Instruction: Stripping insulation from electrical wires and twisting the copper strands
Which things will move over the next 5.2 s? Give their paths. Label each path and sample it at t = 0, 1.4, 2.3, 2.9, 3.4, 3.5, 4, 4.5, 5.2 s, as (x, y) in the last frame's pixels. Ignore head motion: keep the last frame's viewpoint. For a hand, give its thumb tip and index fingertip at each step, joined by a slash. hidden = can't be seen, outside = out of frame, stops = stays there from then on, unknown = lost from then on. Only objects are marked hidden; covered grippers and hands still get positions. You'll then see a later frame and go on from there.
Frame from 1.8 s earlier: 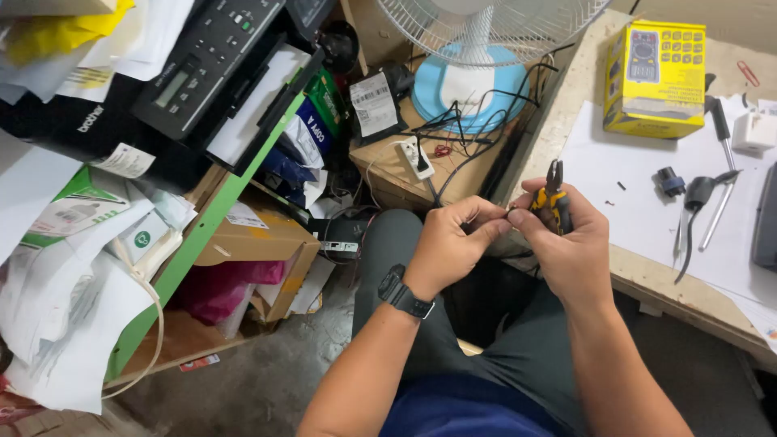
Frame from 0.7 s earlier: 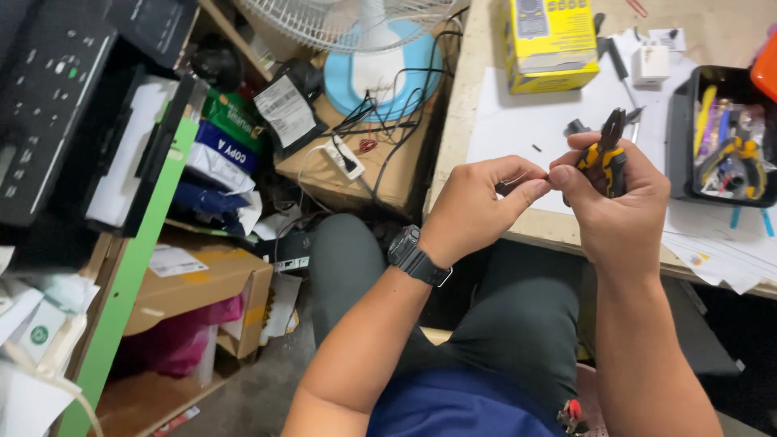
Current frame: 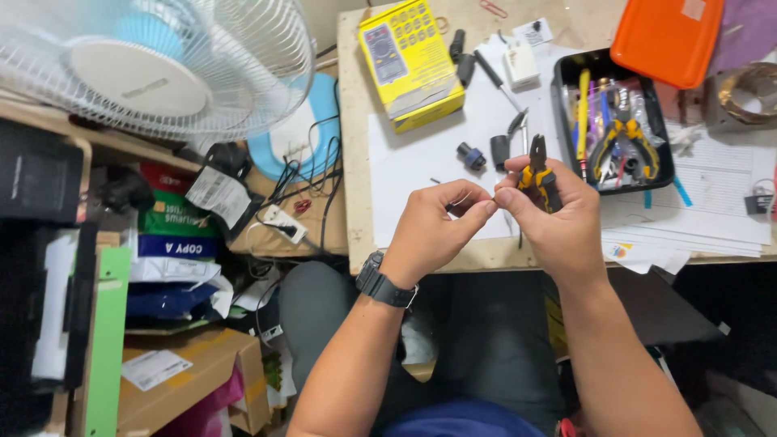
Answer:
yellow and black cutting pliers: (538, 178) (539, 222) (514, 313) (504, 289) (485, 273) (489, 271) (524, 264) (534, 254) (424, 260)
short red wire: hidden hidden (496, 275) (461, 269) (454, 257) (456, 257) (470, 250) (475, 231) (377, 251)
short red wire: hidden hidden (491, 275) (458, 273) (451, 259) (453, 259) (469, 252) (467, 236) (373, 257)
thin black wire: (476, 202) (445, 249) (437, 277) (396, 267) (398, 254) (399, 252) (405, 241) (372, 300) (303, 355)
left hand: (489, 204)/(493, 204) (501, 239)/(499, 236) (499, 288)/(500, 285) (450, 246)/(452, 239) (452, 248)/(451, 236) (450, 246)/(450, 234) (457, 236)/(459, 229) (387, 264)/(412, 246) (210, 325)/(222, 317)
right hand: (499, 188)/(513, 161) (505, 229)/(515, 204) (491, 304)/(495, 297) (472, 299)/(474, 280) (456, 279)/(458, 260) (460, 273)/(464, 260) (488, 262)/(501, 248) (496, 251)/(512, 239) (398, 265)/(406, 251)

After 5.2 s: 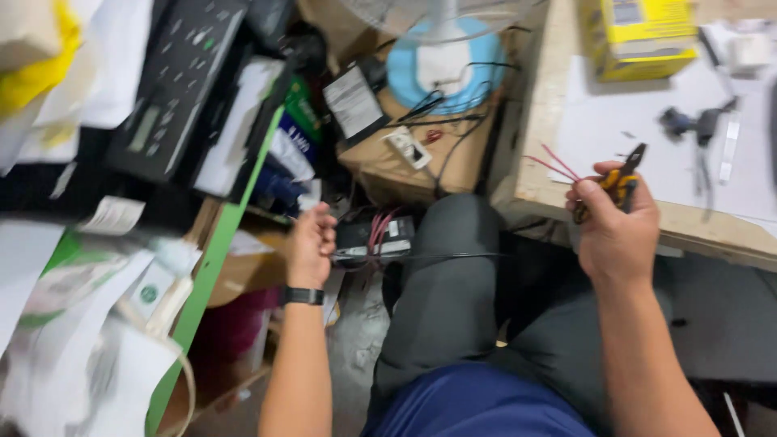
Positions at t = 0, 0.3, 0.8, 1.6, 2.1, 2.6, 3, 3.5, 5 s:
yellow and black cutting pliers: (619, 181) (571, 167) (564, 161) (645, 195) (646, 184) (637, 172) (644, 201) (648, 193) (640, 192)
short red wire: (563, 165) (514, 155) (507, 153) (566, 179) (605, 196) (600, 181) (593, 175) (577, 201) (573, 199)
short red wire: (555, 170) (510, 163) (503, 161) hidden hidden hidden (593, 180) (578, 205) (574, 202)
thin black wire: (419, 256) (436, 265) (436, 265) hidden hidden hidden hidden hidden hidden
left hand: (314, 209)/(324, 208) (338, 286)/(347, 290) (388, 227)/(383, 220) (606, 208)/(591, 214) (598, 201)/(588, 212) (593, 189)/(596, 188) (609, 174)/(612, 174) (618, 190)/(618, 191) (603, 189)/(608, 189)
right hand: (583, 182)/(600, 170) (537, 171)/(551, 160) (532, 166)/(543, 156) (619, 204)/(624, 182) (620, 196)/(621, 176) (609, 184)/(614, 159) (619, 207)/(621, 181) (621, 196)/(625, 169) (611, 190)/(611, 179)

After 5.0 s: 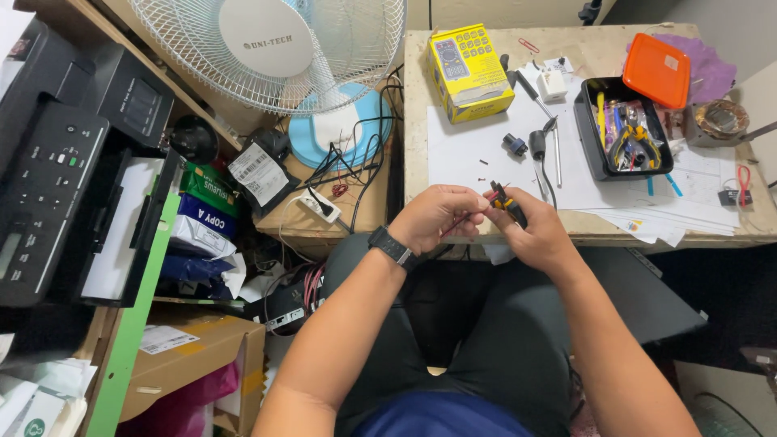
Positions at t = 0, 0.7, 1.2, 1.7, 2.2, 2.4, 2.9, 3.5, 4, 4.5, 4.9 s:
yellow and black cutting pliers: (506, 204) (469, 160) (476, 157) (516, 211) (591, 213) (591, 213) (571, 223) (526, 224) (519, 196) (536, 202) (536, 202)
short red wire: (463, 220) (444, 159) (436, 157) (442, 178) (447, 196) (459, 178) (473, 197) stops
short red wire: (464, 222) (446, 162) (440, 159) (476, 189) (514, 221) (518, 223) (500, 244) (453, 253) (466, 268) stops
left hand: (482, 207)/(487, 206) (448, 164)/(452, 161) (437, 162)/(435, 165) (473, 229)/(476, 224) (451, 182)/(446, 181) (458, 186)/(453, 181) (474, 240)/(477, 262) (426, 259)/(427, 273) (436, 270)/(427, 289) (455, 265)/(449, 281) (448, 266)/(446, 279)
right hand: (485, 207)/(482, 198) (456, 167)/(466, 170) (466, 165)/(464, 172) (483, 218)/(490, 200) (549, 211)/(561, 197) (551, 213)/(561, 200) (537, 228)/(545, 209) (498, 229)/(503, 210) (497, 211)/(517, 195) (485, 271)/(486, 273) (485, 270)/(491, 272)

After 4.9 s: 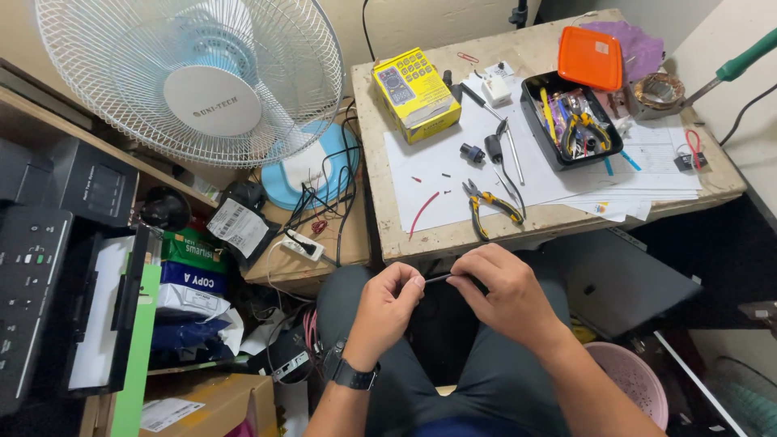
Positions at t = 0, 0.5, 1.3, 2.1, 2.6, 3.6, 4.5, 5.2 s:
short red wire: (421, 211) (421, 211) (421, 211) (421, 211) (421, 211) (421, 211) (444, 236) (440, 234)
short red wire: (437, 278) (448, 260) (451, 238) (450, 240) (442, 241) (450, 248) (477, 249) (489, 254)
left hand: (420, 279)/(420, 292) (429, 254)/(431, 264) (426, 227)/(429, 240) (425, 234)/(428, 244) (418, 233)/(423, 243) (395, 227)/(400, 247) (426, 240)/(421, 239) (422, 240)/(422, 240)
right hand: (451, 276)/(456, 276) (463, 260)/(462, 263) (466, 235)/(465, 240) (460, 242)/(462, 238) (456, 243)/(455, 242) (463, 246)/(459, 250) (465, 237)/(462, 218) (463, 232)/(467, 230)

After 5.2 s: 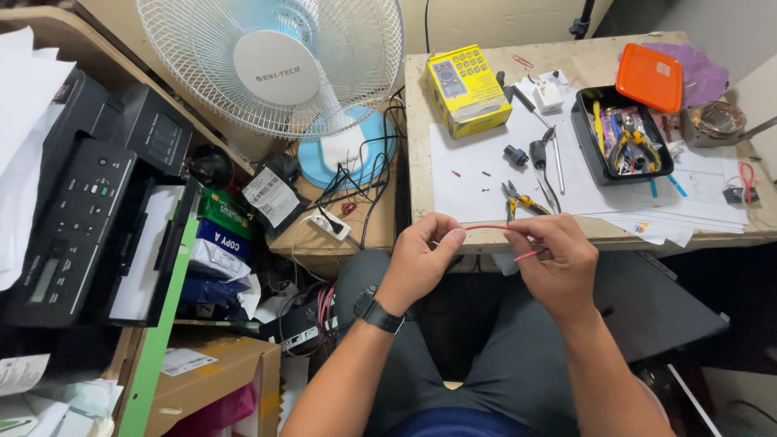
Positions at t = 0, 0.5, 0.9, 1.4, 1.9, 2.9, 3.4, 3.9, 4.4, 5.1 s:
left hand: (460, 232)/(460, 232) (458, 222)/(461, 229) (459, 220)/(461, 233) (454, 219)/(454, 231) (447, 218)/(451, 229) (451, 224)/(455, 239) (452, 223)/(453, 236) (448, 221)/(448, 237) (454, 222)/(451, 230) (460, 229)/(458, 229)
right hand: (506, 229)/(511, 227) (506, 227)/(511, 228) (513, 224)/(510, 244) (501, 230)/(505, 232) (520, 222)/(515, 256) (501, 232)/(505, 232) (507, 230)/(506, 248) (499, 241)/(501, 241) (508, 233)/(506, 238) (507, 232)/(505, 232)

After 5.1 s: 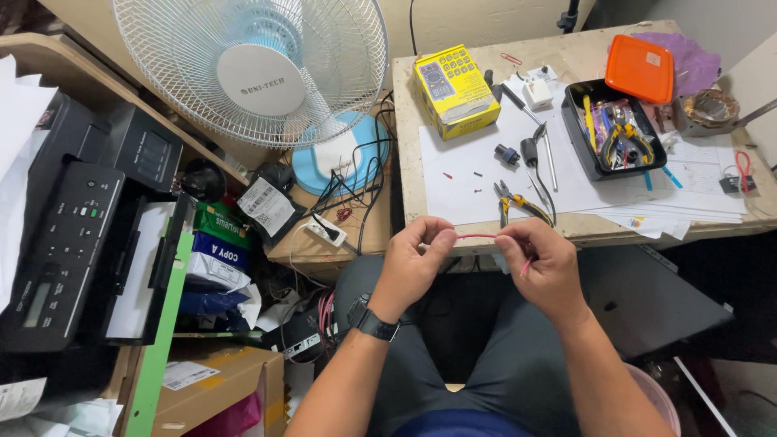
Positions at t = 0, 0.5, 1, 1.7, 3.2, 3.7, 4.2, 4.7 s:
short red wire: (478, 235) (476, 240) (475, 246) (473, 247) (478, 249) (467, 249) (466, 243) hidden
short red wire: (527, 265) (478, 245) (484, 249) (480, 251) (473, 278) (464, 258) (463, 251) hidden
left hand: (453, 234)/(451, 233) (461, 237)/(460, 240) (455, 233)/(455, 243) (452, 234)/(451, 243) (465, 240)/(464, 243) (460, 243)/(460, 241) (461, 246)/(463, 242) (449, 236)/(455, 234)
right hand: (499, 235)/(498, 235) (480, 244)/(482, 239) (479, 249)/(478, 249) (483, 253)/(483, 258) (478, 254)/(469, 242) (472, 258)/(462, 248) (471, 256)/(458, 251) (462, 258)/(451, 251)

